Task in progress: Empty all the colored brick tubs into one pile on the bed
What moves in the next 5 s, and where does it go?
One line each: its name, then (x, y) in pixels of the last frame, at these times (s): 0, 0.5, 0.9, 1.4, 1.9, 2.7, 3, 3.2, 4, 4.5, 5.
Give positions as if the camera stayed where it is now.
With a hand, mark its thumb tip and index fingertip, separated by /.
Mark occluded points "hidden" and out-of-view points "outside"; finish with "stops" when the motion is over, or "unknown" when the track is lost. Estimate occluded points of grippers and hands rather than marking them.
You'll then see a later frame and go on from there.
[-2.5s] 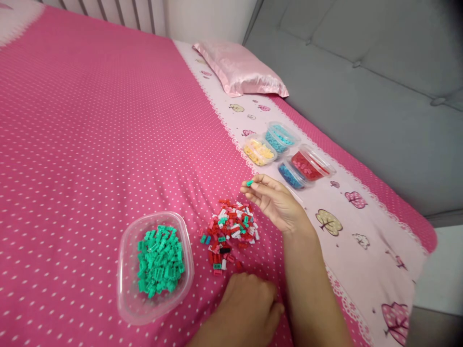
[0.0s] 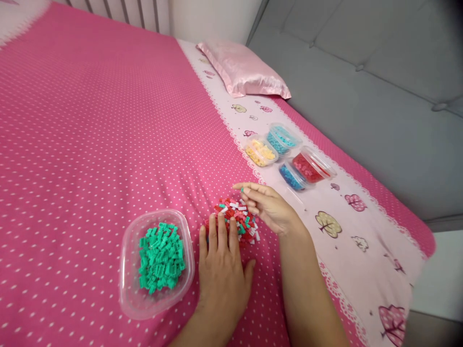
pile of mostly red and white bricks: (235, 221) (235, 221) (235, 221) (235, 221) (235, 221) (235, 221) (229, 224) (229, 222) (229, 219) (224, 219) (224, 219)
small bunch of green bricks: hidden (246, 190) (240, 202) (242, 198) (244, 194) (253, 192) (262, 192) (267, 196) hidden hidden hidden
left hand: (248, 253)/(234, 219) (248, 254)/(235, 220) (248, 254)/(233, 221) (248, 256)/(233, 223) (248, 255)/(235, 221) (253, 249)/(238, 219) (270, 270)/(268, 241) (263, 268)/(261, 238) (248, 248)/(236, 217) (251, 249)/(237, 219) (255, 244)/(247, 220)
right hand: (242, 190)/(236, 188) (250, 178)/(247, 176) (226, 200)/(218, 199) (230, 207)/(220, 208) (241, 184)/(242, 193) (262, 174)/(256, 172) (265, 172)/(262, 174) (264, 174)/(262, 176) (249, 215)/(248, 215) (247, 216)/(244, 217) (244, 193)/(247, 191)

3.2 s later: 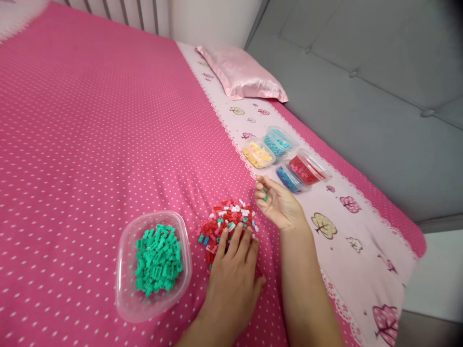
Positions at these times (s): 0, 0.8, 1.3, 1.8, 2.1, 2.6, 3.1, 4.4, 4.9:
small bunch of green bricks: (265, 198) hidden hidden hidden (244, 195) (229, 226) (248, 279) (243, 263) (232, 266)
left hand: (261, 270)/(258, 240) (245, 249)/(233, 219) (248, 251)/(235, 221) (252, 246)/(244, 221) (220, 221)/(226, 207) (212, 218)/(225, 206) (252, 256)/(256, 275) (243, 248)/(253, 251) (232, 237)/(241, 244)
right hand: (262, 176)/(260, 179) (247, 217)/(246, 217) (245, 218)/(242, 219) (242, 195)/(244, 193) (246, 188)/(250, 183) (237, 196)/(226, 203) (227, 206)/(216, 202) (247, 225)/(242, 208) (251, 230)/(244, 208)

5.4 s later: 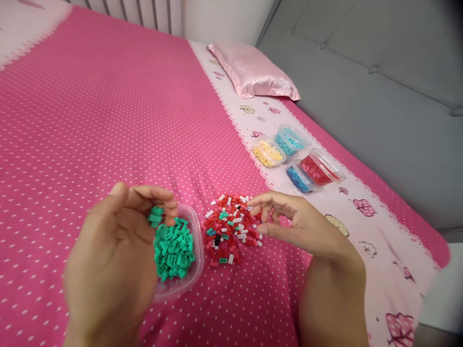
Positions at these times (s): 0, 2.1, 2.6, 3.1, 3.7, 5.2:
handful of green bricks: hidden hidden hidden (222, 230) (239, 209) (204, 212)
left hand: (126, 182)/(163, 197) (162, 192)/(183, 198) (163, 191)/(184, 199) (165, 185)/(187, 194) (198, 206)/(220, 200) (185, 206)/(202, 195)
right hand: (254, 228)/(247, 208) (231, 219)/(227, 218) (246, 215)/(239, 213) (229, 231)/(223, 232) (245, 212)/(238, 205) (248, 200)/(245, 198)

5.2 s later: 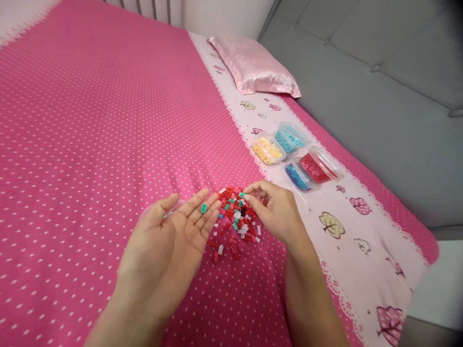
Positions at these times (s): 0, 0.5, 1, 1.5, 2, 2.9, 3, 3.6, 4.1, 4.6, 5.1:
left hand: (185, 202)/(202, 191) (196, 204)/(211, 190) (188, 201)/(205, 191) (185, 202)/(200, 190) (186, 201)/(202, 191) (183, 200)/(203, 190) (182, 200)/(203, 190) (185, 200)/(204, 190) (191, 203)/(210, 193) (187, 201)/(208, 190) (186, 201)/(207, 190)
right hand: (248, 196)/(244, 195) (241, 196)/(236, 189) (239, 201)/(228, 198) (238, 207)/(232, 202) (241, 203)/(235, 204) (249, 203)/(240, 198) (245, 207)/(237, 201) (252, 202)/(246, 201) (240, 199)/(235, 195) (238, 199)/(232, 199) (225, 213)/(225, 209)

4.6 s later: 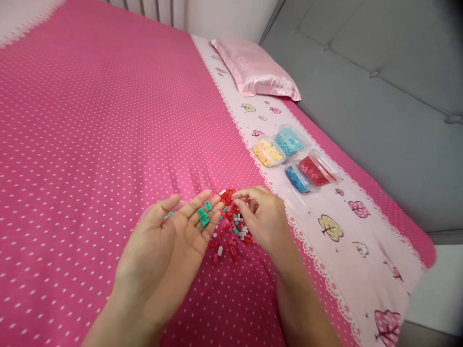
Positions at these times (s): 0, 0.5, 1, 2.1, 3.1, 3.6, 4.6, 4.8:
right hand: (238, 200)/(232, 200) (224, 214)/(225, 210) (240, 197)/(237, 189) (241, 216)/(231, 214) (252, 206)/(248, 203) (252, 200)/(242, 194) (244, 219)/(241, 226) (248, 213)/(242, 218)

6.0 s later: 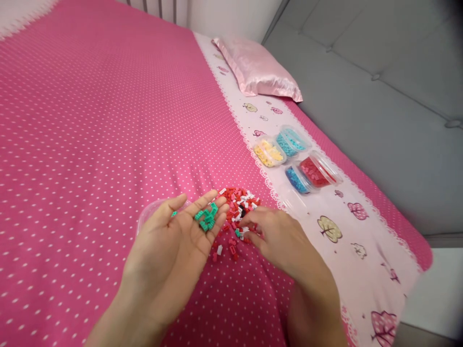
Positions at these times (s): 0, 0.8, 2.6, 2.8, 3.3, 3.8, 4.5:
clear tub of green bricks: (149, 213) (149, 213) (169, 245) (177, 225) (199, 242) (202, 247) (201, 247)
clear plastic lid: (296, 204) hidden (292, 200) (304, 181) (230, 225) (210, 236) (247, 227)
left hand: (193, 201)/(213, 194) (191, 201)/(210, 193) (167, 205)/(155, 220) (159, 201)/(154, 210) (184, 214)/(181, 228) (187, 205)/(180, 233) (195, 209)/(189, 218)
right hand: (249, 228)/(241, 228) (243, 212)/(237, 209) (292, 198)/(295, 193) (305, 188)/(302, 178) (247, 197)/(234, 188) (231, 212)/(220, 199) (269, 207)/(257, 187)

